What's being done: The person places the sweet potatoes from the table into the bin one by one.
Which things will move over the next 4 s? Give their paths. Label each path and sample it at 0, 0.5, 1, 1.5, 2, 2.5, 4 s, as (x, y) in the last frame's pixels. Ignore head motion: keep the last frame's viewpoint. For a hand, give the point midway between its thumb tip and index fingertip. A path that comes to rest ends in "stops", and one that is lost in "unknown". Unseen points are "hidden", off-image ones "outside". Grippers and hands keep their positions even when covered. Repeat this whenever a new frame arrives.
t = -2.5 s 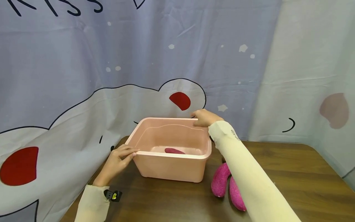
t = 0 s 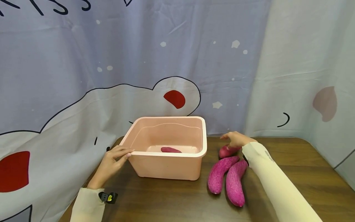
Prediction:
plump red sweet potato: (229, 151) (229, 151) (227, 151) (227, 150) (227, 149) (228, 147) (226, 132)
right hand: (224, 143) (227, 147) (228, 149) (228, 149) (228, 149) (228, 147) (226, 133)

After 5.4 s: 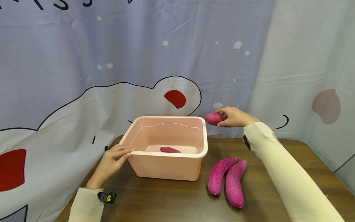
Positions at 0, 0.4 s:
plump red sweet potato: (215, 118) (208, 116)
right hand: (216, 119) (209, 117)

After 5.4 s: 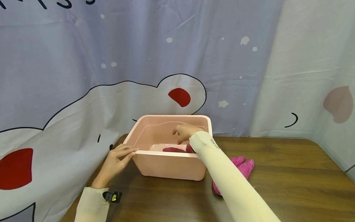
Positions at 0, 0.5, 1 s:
right hand: (176, 138) (174, 132) (176, 128)

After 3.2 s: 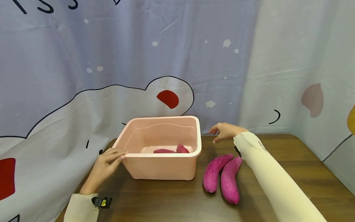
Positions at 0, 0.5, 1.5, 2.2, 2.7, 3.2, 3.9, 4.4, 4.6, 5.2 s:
long curved magenta sweet potato: (213, 170) (213, 170) (213, 170) (212, 170) (212, 170) (211, 165) (215, 158) (217, 155) (217, 153) (216, 148)
right hand: (210, 138) (213, 149) (211, 163) (212, 166) (212, 166) (212, 162) (215, 156) (217, 153) (217, 151) (217, 146)

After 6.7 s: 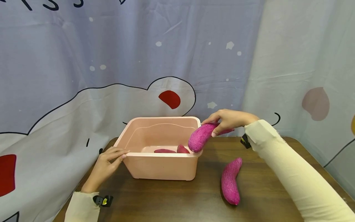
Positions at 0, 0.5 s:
long curved magenta sweet potato: (204, 133) (196, 128)
right hand: (206, 130) (199, 125)

